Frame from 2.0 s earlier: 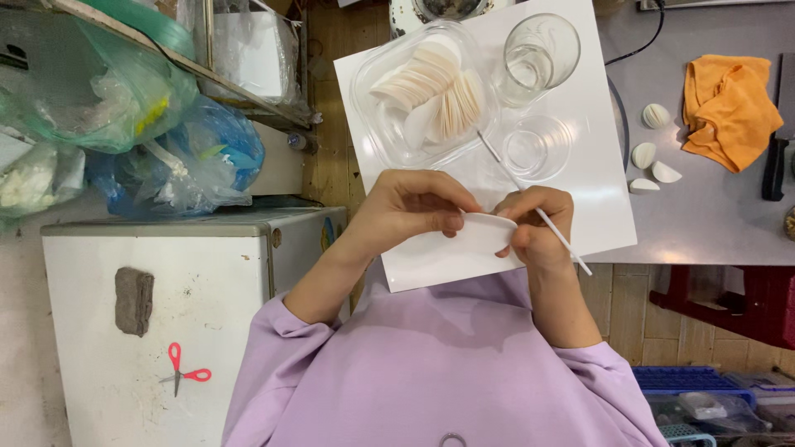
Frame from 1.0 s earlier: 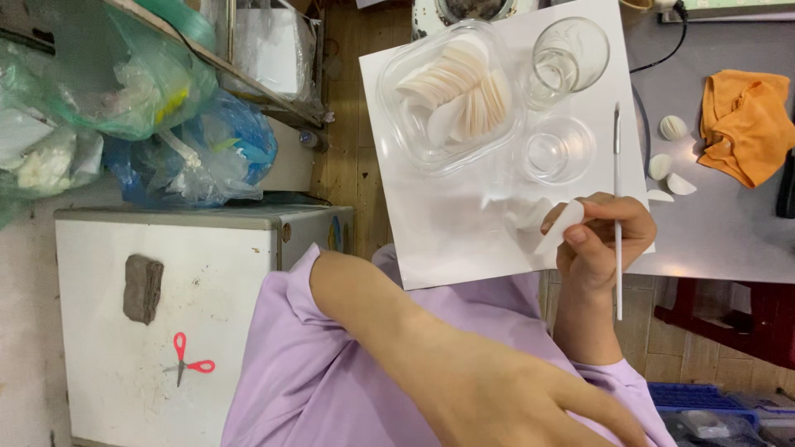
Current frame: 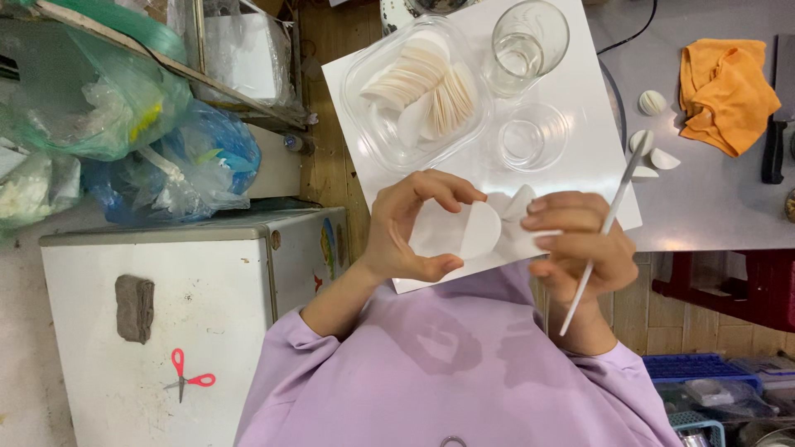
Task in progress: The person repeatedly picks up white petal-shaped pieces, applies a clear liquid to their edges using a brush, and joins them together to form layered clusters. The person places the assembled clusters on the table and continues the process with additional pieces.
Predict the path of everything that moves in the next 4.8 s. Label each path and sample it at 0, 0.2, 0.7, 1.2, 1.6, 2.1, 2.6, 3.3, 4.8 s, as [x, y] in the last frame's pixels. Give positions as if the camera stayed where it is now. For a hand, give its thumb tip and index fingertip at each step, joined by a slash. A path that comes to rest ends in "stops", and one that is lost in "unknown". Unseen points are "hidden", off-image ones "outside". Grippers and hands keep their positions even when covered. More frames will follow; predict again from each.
thin white-handled brush: [605, 231] [550, 257] [656, 113] [592, 13] [622, 265] [633, 280] [566, 241] [533, 213] [529, 295]
white layered petal cluster: [479, 231] [479, 235] [464, 227] [434, 211] [470, 232] [469, 249] [444, 223] [438, 219] [483, 261]
white folded petal piece: [519, 201] [519, 201] [519, 201] [519, 201] [519, 201] [519, 201] [525, 207] [505, 189] [495, 251]
left hand: [465, 264]/[456, 211] [461, 261]/[469, 216] [447, 235]/[461, 216] [416, 222]/[428, 207] [433, 236]/[466, 222] [430, 252]/[464, 236] [414, 233]/[440, 212] [413, 226]/[435, 208] [461, 282]/[478, 244]
right hand: [520, 263]/[538, 234] [474, 266]/[489, 256] [612, 102]/[584, 68] [557, 32]/[564, 42] [566, 306]/[536, 248] [554, 292]/[549, 245] [538, 225]/[535, 215] [519, 197]/[514, 195] [503, 280]/[516, 294]

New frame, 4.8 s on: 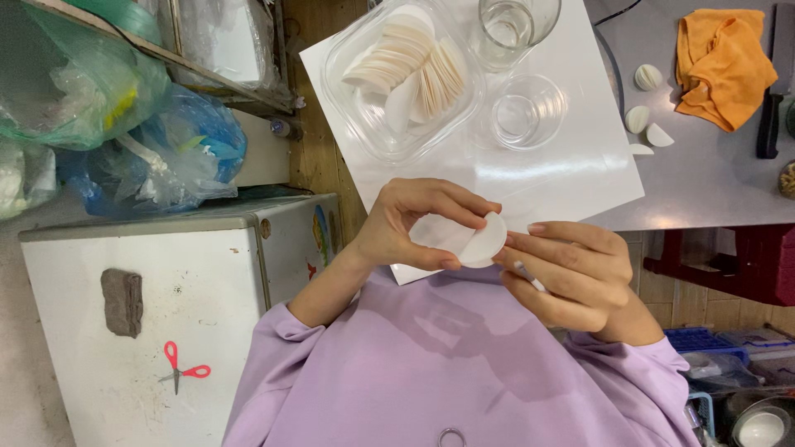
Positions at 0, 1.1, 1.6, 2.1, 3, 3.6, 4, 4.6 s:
thin white-handled brush: [528, 276] [517, 205] outside [637, 9] [569, 244] [533, 199] [517, 204] [517, 203]
white layered petal cluster: [479, 243] hidden [417, 195] [405, 181] [429, 189] [482, 213] [467, 211] [465, 203]
left hand: [457, 265]/[474, 225] [448, 199]/[453, 190] [416, 192]/[418, 177] [394, 176]/[400, 160] [420, 182]/[427, 164] [394, 121]/[379, 112] [396, 112]/[371, 93] [385, 105]/[367, 115]
right hand: [501, 262]/[514, 276] [475, 200]/[477, 188] outside [546, 20]/[542, 21] [501, 239]/[487, 217] [489, 201]/[491, 194] [471, 205]/[483, 200] [469, 203]/[479, 195]

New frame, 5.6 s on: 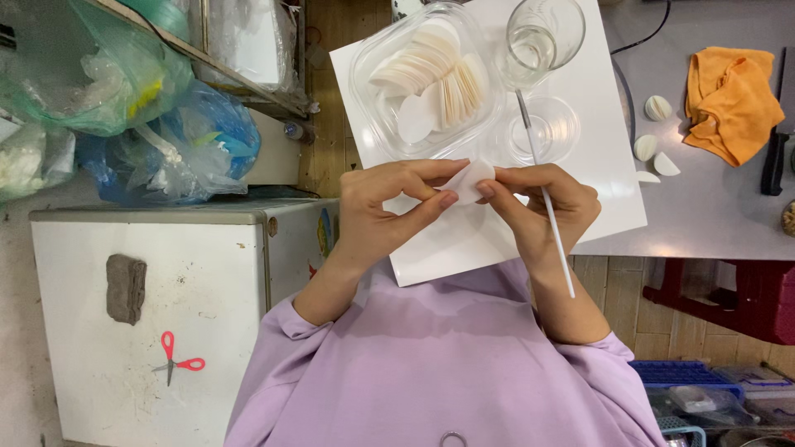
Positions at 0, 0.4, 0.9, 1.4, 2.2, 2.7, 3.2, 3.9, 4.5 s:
thin white-handled brush: [545, 195] [539, 194] [528, 200] [517, 189] [539, 192] [546, 215] [555, 226] [662, 269] [719, 264]
white layered petal cluster: [473, 183] [474, 172] [464, 193] [462, 179] [479, 199] [491, 218] [498, 229] [613, 274] [670, 251]
left hand: [454, 194]/[440, 198] [470, 192]/[449, 198] [452, 192]/[452, 160] [465, 188]/[460, 170] [458, 180]/[468, 165] [490, 259]/[492, 186] [484, 274]/[489, 197] [620, 292]/[642, 257] [686, 270]/[698, 230]
right hand: [483, 180]/[499, 173] [483, 175]/[500, 170] [462, 204]/[484, 195] [462, 195]/[474, 177] [489, 194]/[497, 185] [515, 242]/[526, 213] [509, 252]/[534, 231] [610, 293]/[638, 274] [702, 286]/[688, 267]

